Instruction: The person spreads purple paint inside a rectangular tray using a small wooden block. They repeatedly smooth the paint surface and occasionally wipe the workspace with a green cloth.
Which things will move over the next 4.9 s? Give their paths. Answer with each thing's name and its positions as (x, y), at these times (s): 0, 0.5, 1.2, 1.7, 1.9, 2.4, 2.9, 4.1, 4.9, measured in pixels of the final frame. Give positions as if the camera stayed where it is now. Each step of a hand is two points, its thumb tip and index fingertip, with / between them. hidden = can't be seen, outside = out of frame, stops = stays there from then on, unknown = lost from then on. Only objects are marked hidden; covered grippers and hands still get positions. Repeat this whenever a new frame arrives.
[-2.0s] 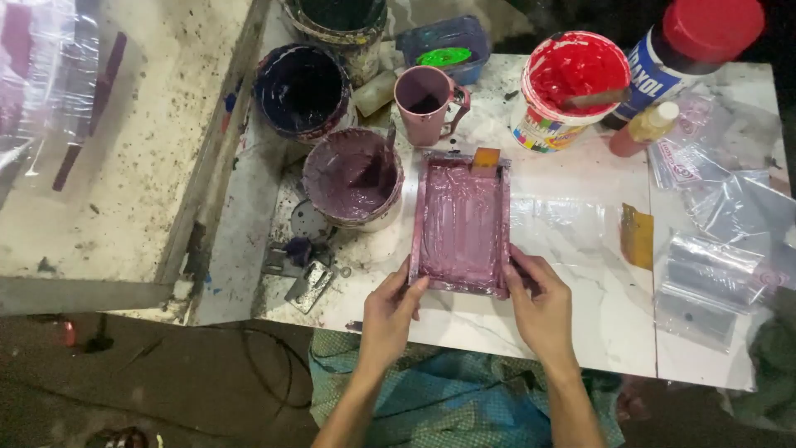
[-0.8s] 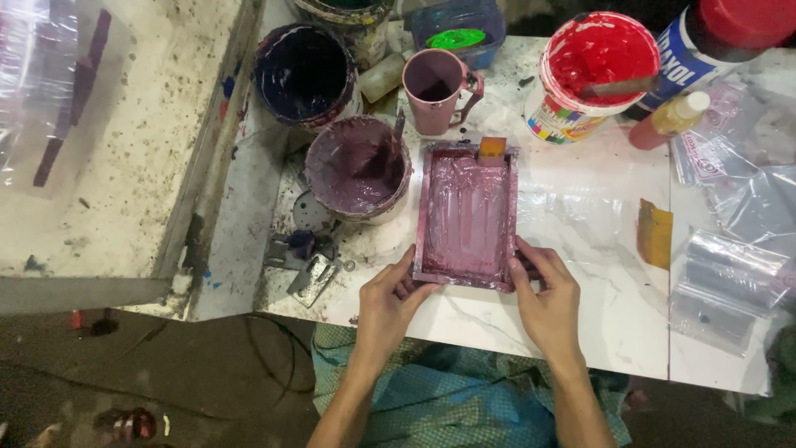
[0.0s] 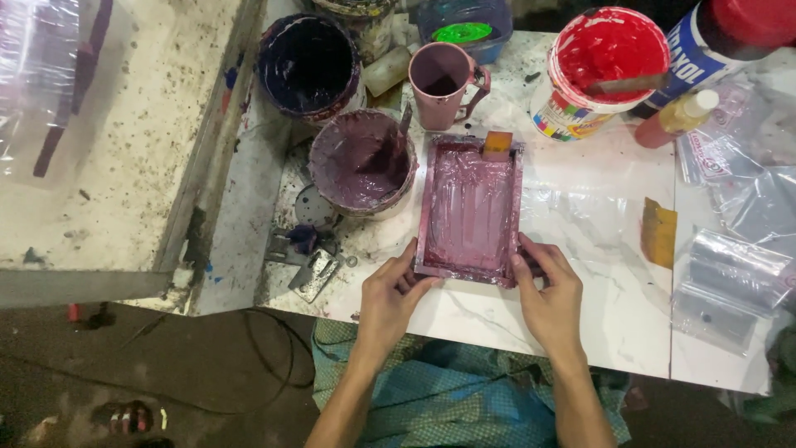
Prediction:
small yellow-orange spreading block: (498, 144) (498, 144) (476, 174) (472, 191) (464, 176) (490, 177) (474, 177) (485, 194) (487, 189)
left hand: (435, 284)/(413, 242) (436, 283)/(411, 243) (456, 279)/(422, 237) stops
right hand: (516, 258)/(521, 235) (526, 240)/(536, 214) (480, 180)/(475, 170) (480, 200)/(477, 196) (479, 184)/(472, 183) (498, 186)/(495, 179) (485, 186)/(486, 181) (492, 202)/(489, 196) (493, 196)/(494, 194)

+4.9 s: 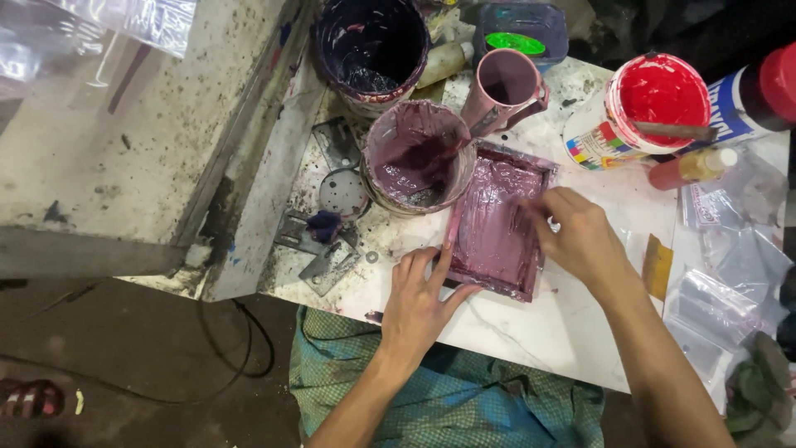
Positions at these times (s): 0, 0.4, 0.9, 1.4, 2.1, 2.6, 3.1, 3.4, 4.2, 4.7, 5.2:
small yellow-orange spreading block: (526, 205) (503, 249) (496, 240) (494, 225) (499, 227) (506, 192) (525, 209) (504, 253) (491, 259) (534, 184) (518, 192)
right hand: (529, 213)/(532, 212) (509, 260)/(509, 254) (505, 255)/(503, 257) (503, 243)/(500, 239) (510, 240)/(509, 243) (508, 203)/(511, 203) (527, 218)/(530, 219) (511, 267)/(509, 269) (501, 275)/(494, 273) (533, 192)/(535, 180) (516, 197)/(528, 194)

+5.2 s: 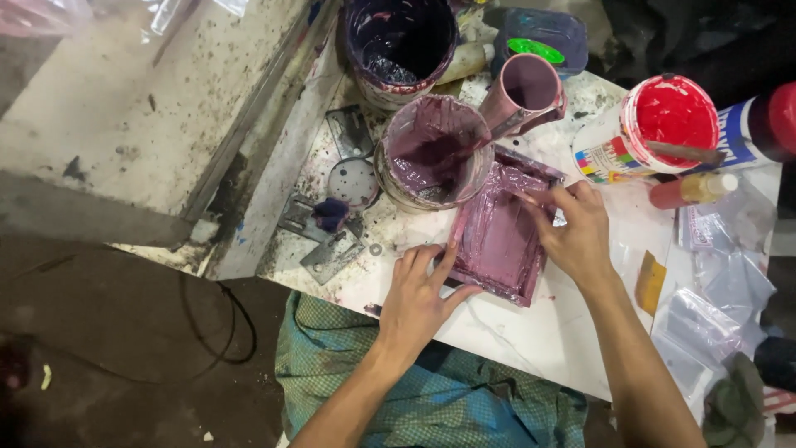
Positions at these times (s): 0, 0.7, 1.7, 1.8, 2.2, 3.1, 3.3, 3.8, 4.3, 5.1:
purple paint-covered rectangular tray: (502, 225) (506, 227) (512, 229) (510, 228) (511, 228) (533, 232) (533, 229) (576, 258) (630, 313) (608, 313)
small yellow-orange spreading block: (527, 197) (545, 176) (553, 170) stops
left hand: (477, 287)/(456, 242) (477, 290)/(457, 244) (477, 297)/(461, 243) (469, 294)/(472, 252) (462, 288)/(463, 274) (477, 288)/(477, 277) (473, 290)/(474, 278) (516, 316)/(519, 307) (594, 378)/(595, 346) (495, 237)/(505, 219)
right hand: (525, 202)/(537, 200) (552, 184)/(555, 170) (560, 265)/(564, 257) (560, 276)/(564, 264) (590, 272)/(602, 245) (598, 269)/(608, 240) (600, 269)/(605, 240) (655, 304)/(648, 276) (642, 369)/(663, 349) (648, 364)/(661, 355)

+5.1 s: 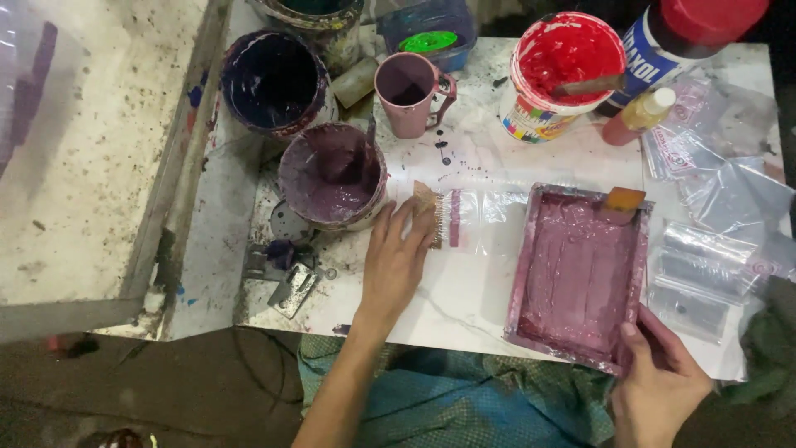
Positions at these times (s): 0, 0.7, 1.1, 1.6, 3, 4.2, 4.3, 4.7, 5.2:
purple paint-covered rectangular tray: (578, 276) (567, 251) (501, 224) (561, 225) (486, 225) (486, 222) (487, 223) (487, 223) (494, 224)
small yellow-orange spreading block: (622, 202) (622, 202) (622, 202) (622, 202) (622, 202) (622, 202) (622, 202) (622, 202) (484, 163)
left hand: (428, 234)/(430, 214) (422, 239)/(426, 212) (427, 242)/(423, 208) (407, 240)/(415, 205) (415, 242)/(417, 210) (417, 241)/(418, 210) (416, 243)/(418, 210) (417, 236)/(414, 206) (468, 301)/(477, 295)
right hand: (630, 320)/(647, 307) (615, 300)/(628, 282) (543, 258)/(560, 242) (609, 278)/(623, 262) (528, 259)/(542, 246) (529, 255)/(541, 241) (529, 257)/(542, 239) (542, 224)/(560, 197) (514, 171)/(515, 161)

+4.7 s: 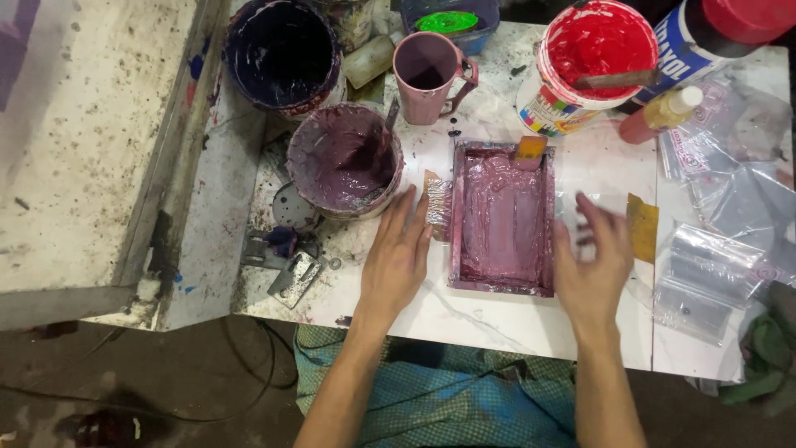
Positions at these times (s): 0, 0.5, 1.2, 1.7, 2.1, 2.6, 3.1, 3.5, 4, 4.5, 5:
small yellow-orange spreading block: (530, 151) (533, 157) (505, 175) (508, 227) (490, 202) (519, 179) (516, 174) (507, 210) (501, 186) (508, 255) (510, 240)
left hand: (429, 230)/(427, 198) (480, 299)/(490, 294) (477, 299)/(488, 286) stops
right hand: (560, 223)/(579, 196) (532, 167)/(535, 156) (521, 191)/(503, 173) (531, 245)/(509, 224) (506, 216)/(491, 199) (527, 188)/(524, 178) (522, 178)/(520, 170) (527, 225)/(507, 209) (510, 192)/(502, 179) (522, 268)/(505, 246) (547, 254)/(508, 236)

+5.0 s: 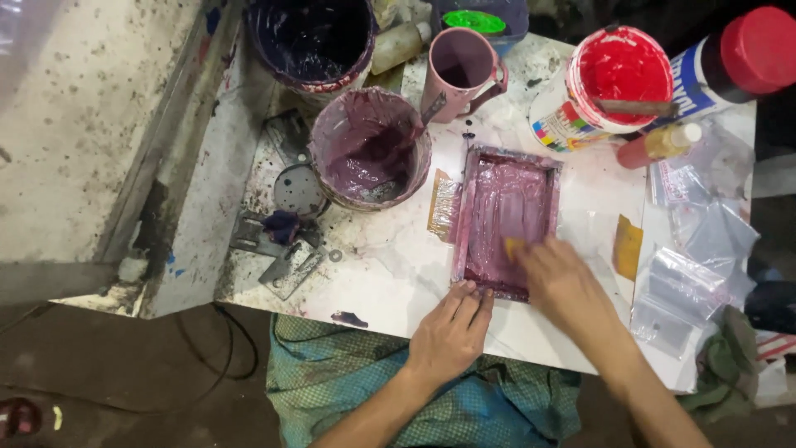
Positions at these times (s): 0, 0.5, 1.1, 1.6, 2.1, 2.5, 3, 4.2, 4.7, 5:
small yellow-orange spreading block: (511, 248) (526, 202) (526, 198) (514, 202) (517, 208) (507, 260) (524, 195) (531, 195) (514, 219) (518, 195)
right hand: (546, 265)/(512, 244) (531, 214)/(527, 196) (529, 207)/(531, 196) (528, 220)/(517, 214) (529, 220)/(524, 207) (530, 286)/(508, 268) (529, 203)/(524, 194) (538, 205)/(540, 190) (532, 232)/(513, 213) (526, 205)/(530, 191)

